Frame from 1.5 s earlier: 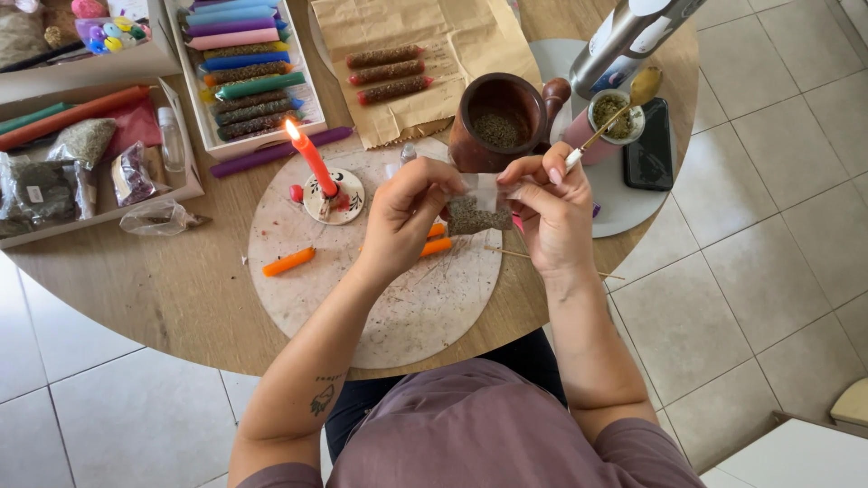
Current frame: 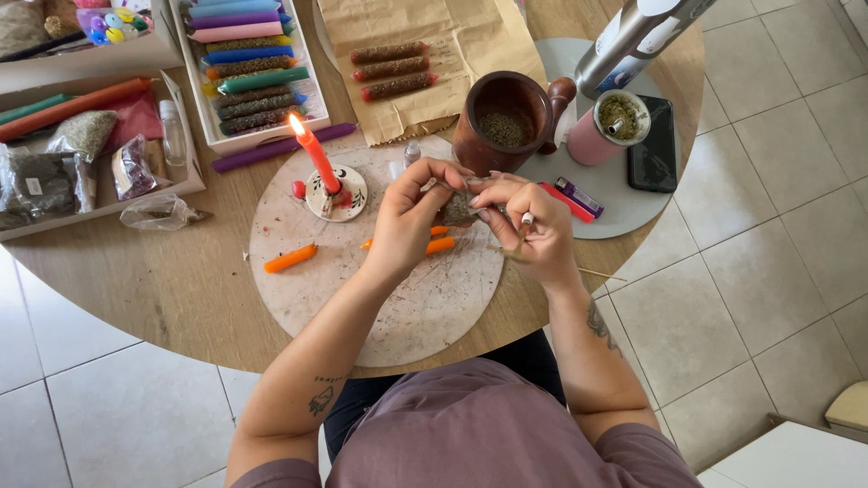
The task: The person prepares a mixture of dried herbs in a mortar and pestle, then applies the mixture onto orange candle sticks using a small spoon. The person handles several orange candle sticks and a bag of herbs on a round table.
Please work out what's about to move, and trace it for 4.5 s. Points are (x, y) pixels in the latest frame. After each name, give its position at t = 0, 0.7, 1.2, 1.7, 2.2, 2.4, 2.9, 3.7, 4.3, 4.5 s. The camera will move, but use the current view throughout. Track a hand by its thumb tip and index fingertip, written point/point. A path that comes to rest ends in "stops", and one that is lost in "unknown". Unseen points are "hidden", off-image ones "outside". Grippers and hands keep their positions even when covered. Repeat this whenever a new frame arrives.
small gold spoon with white tip: (526, 222) (543, 232) (517, 229) (491, 223) (504, 229) (574, 203) (528, 263) hidden hidden hidden
small clear bag of dried herbs: (458, 203) (477, 228) (4, 178) (66, 174) stops
brown wooden mortar: (502, 122) (502, 122) (502, 122) (502, 122) (502, 122) (502, 122) (498, 166) (443, 257) (451, 267) (450, 270)
long orange candle: (414, 236) (414, 236) (414, 236) (414, 236) (414, 236) (405, 239) (341, 239) (333, 246) stops
long orange candle: (426, 248) (426, 248) (426, 248) (426, 248) (426, 248) (414, 249) (350, 249) (339, 256) stops
left hand: (446, 179)/(454, 183) (446, 245)/(440, 230) (15, 187)/(1, 210) (159, 230)/(159, 240) (418, 254)/(423, 236) (408, 254)/(412, 242) (365, 268)/(353, 233) (452, 294)/(401, 222) (459, 298)/(413, 229) (460, 299)/(413, 230)
right hand: (475, 210)/(512, 233) (454, 246)/(508, 249) (477, 239)/(499, 243) (516, 224)/(506, 235) (531, 228)/(520, 236) (522, 207)/(554, 175) (499, 212)/(536, 240) (475, 261)/(465, 258) (466, 261)/(463, 259) (481, 280)/(475, 281)

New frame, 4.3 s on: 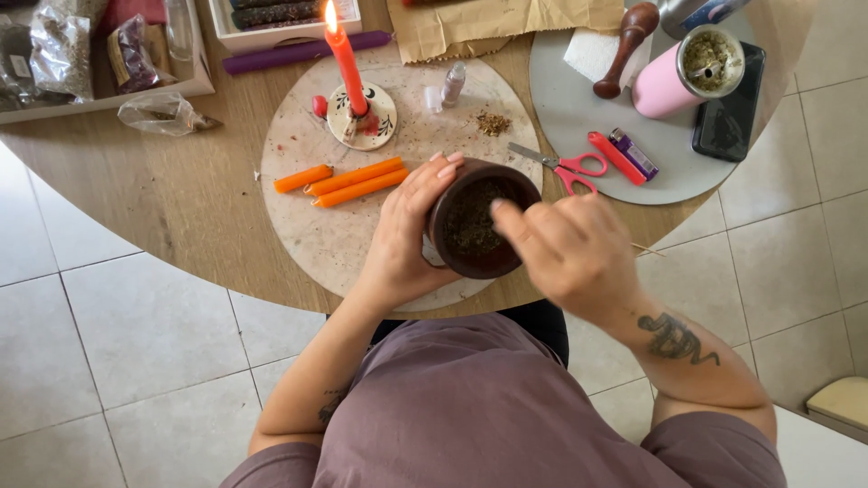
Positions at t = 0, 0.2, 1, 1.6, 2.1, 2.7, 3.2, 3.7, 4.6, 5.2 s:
small gold spoon with white tip: hidden hidden (494, 242) (508, 205) hidden hidden (514, 226) (539, 186) (575, 127) (575, 127)
dark wooden pestle: (625, 52) (625, 52) (625, 52) (625, 52) (625, 52) (625, 52) (625, 52) (625, 52) (630, 25) (483, 225)
left hand: (490, 254)/(453, 169) (491, 255)/(452, 171) (493, 258)/(456, 174) (493, 258)/(456, 174) (493, 259)/(459, 175) (494, 258)/(461, 173) (493, 256)/(457, 173) (489, 253)/(447, 163) (487, 274)/(446, 167) (517, 276)/(456, 169)
right hand: (509, 214)/(504, 212) (523, 239)/(515, 239) (518, 250)/(507, 247) (536, 221)/(526, 215) (514, 251)/(504, 248) (546, 249)/(539, 243) (538, 234)/(526, 231) (616, 236)/(621, 221) (621, 61)/(621, 51) (474, 229)/(480, 221)

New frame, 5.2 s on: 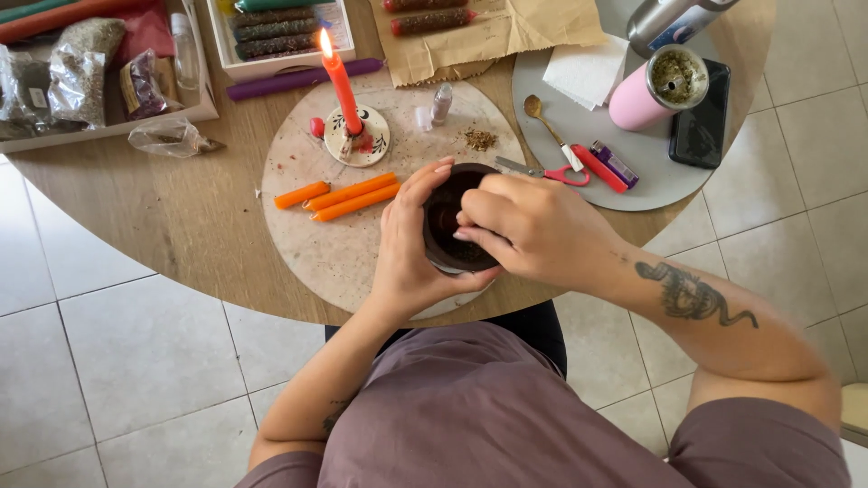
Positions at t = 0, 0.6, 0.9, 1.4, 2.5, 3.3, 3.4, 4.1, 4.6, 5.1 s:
dark wooden pestle: (471, 222) (476, 204) (465, 229) (465, 232) (479, 222) hidden hidden hidden (572, 218) (620, 183)
left hand: (505, 271)/(444, 171) (504, 267)/(448, 170) (502, 262)/(445, 171) (500, 258)/(446, 170) (505, 259)/(441, 164) (506, 262)/(445, 164) (505, 260)/(446, 163) (508, 262)/(448, 162) (501, 273)/(447, 168) (501, 269)/(443, 194)
right hand: (463, 226)/(467, 218) (497, 224)/(490, 213) (478, 239)/(470, 232) (478, 249)/(474, 237) (474, 233)/(474, 227) (489, 213)/(499, 210) (476, 232)/(482, 229) (461, 206)/(472, 202) (574, 223)/(574, 212) (637, 184)/(639, 179)

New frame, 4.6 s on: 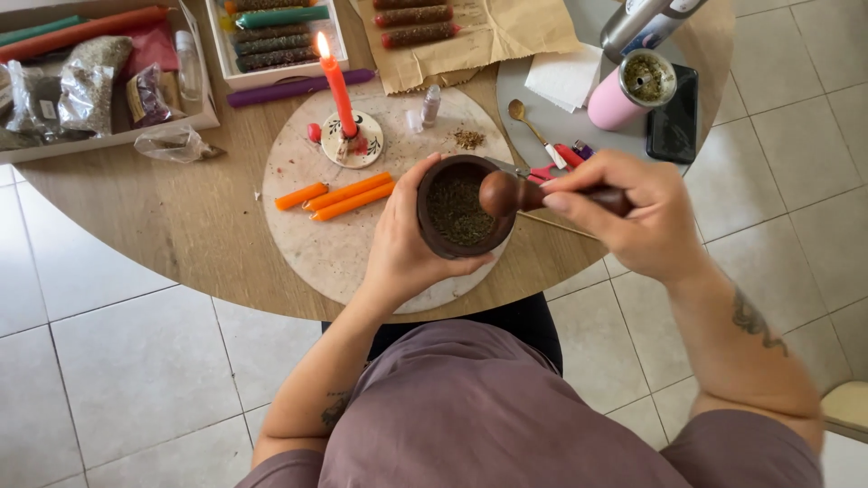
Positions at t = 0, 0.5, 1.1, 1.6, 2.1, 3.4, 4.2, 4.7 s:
brown wooden mortar: (464, 207) (460, 223) (444, 213) (448, 244) (214, 150) (240, 121) stops
dark wooden pestle: (549, 198) (593, 170) (522, 106) stops
long orange candle: (349, 191) (349, 191) (349, 191) (349, 191) (349, 191) (336, 186) (374, 190) (372, 182)
long orange candle: (354, 202) (354, 202) (354, 202) (354, 202) (354, 202) (343, 196) (386, 198) (383, 191)
left hand: (488, 258)/(433, 160) (488, 253)/(430, 179) (479, 238)/(413, 166) (473, 290)/(402, 193) (287, 165)/(118, 123) (328, 211)/(312, 187) (355, 205)/(363, 180) (425, 256)/(380, 160)
right hand: (551, 201)/(550, 191) (608, 168)/(610, 164) (522, 134)/(515, 116) (561, 408)/(614, 389) (592, 406)/(618, 413) (388, 202)/(373, 171) (423, 194)/(407, 172) (401, 248)/(395, 167)

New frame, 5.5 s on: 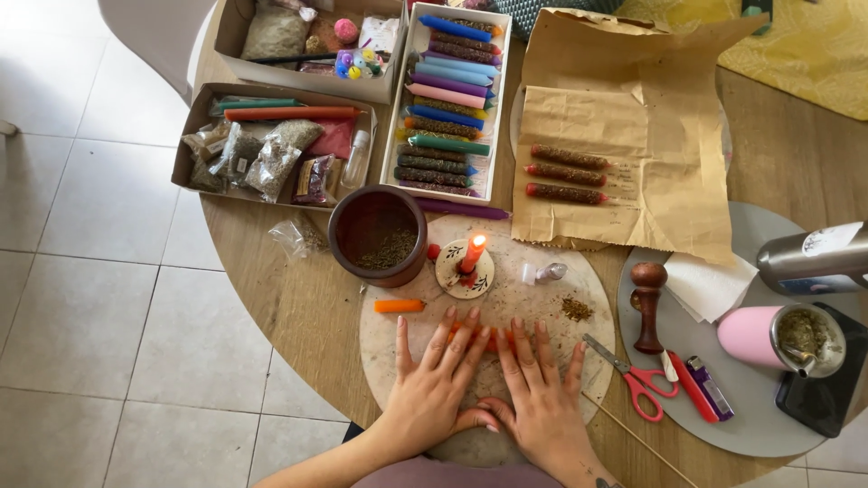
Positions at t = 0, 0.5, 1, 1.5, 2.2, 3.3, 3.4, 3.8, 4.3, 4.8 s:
brown wooden mortar: (378, 236) (378, 236) (378, 236) (378, 236) (378, 236) (378, 236) (378, 236) (382, 237) (516, 435) (663, 267)
left hand: (507, 424)/(487, 328) (503, 424)/(483, 329) (499, 427)/(484, 336) (453, 363)/(436, 317) (499, 441)/(505, 407) (464, 390)/(470, 377) (459, 397)/(459, 392) (414, 286)/(366, 278) outside (676, 327)/(654, 279)
right hand: (479, 401)/(500, 336) (483, 392)/(501, 334) (486, 393)/(499, 336) (512, 366)/(542, 332) (561, 382)/(573, 353) (539, 369)/(548, 371) (543, 368)/(558, 379) (607, 381)/(597, 382) (640, 345)/(647, 332) (658, 339)/(674, 337)

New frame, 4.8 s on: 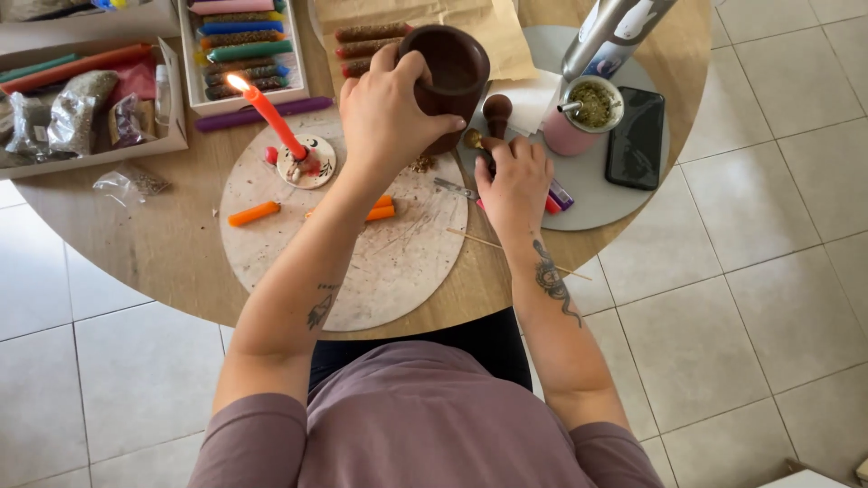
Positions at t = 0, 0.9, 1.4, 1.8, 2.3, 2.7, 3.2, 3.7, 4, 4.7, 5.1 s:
long orange candle: (362, 216) (362, 216) (352, 221) (338, 222) (330, 231) (322, 231) (288, 234) stops
small clear oil bottle: (378, 133) (378, 133) (378, 133) (378, 133) (378, 133) (378, 133) (380, 129) (362, 183) (365, 193) (362, 200) (367, 186)
left hand: (461, 124)/(423, 85) (291, 239)/(286, 238) (297, 238)/(294, 228) (298, 239)/(293, 227) (296, 240)/(293, 238) (296, 236)/(290, 239) (290, 233)/(282, 230) (272, 241)/(299, 190) (259, 235)/(335, 188) (256, 237)/(334, 190) (263, 240)/(342, 194)
right hand: (481, 158)/(493, 151) (388, 221)/(383, 197) (372, 221)/(367, 199) (374, 222)/(374, 212) (382, 223)/(380, 213) (384, 222)/(383, 213) (354, 148)/(371, 119) (322, 198)/(329, 169) (332, 206)/(334, 188) (329, 210)/(334, 196) (334, 196)/(340, 183)

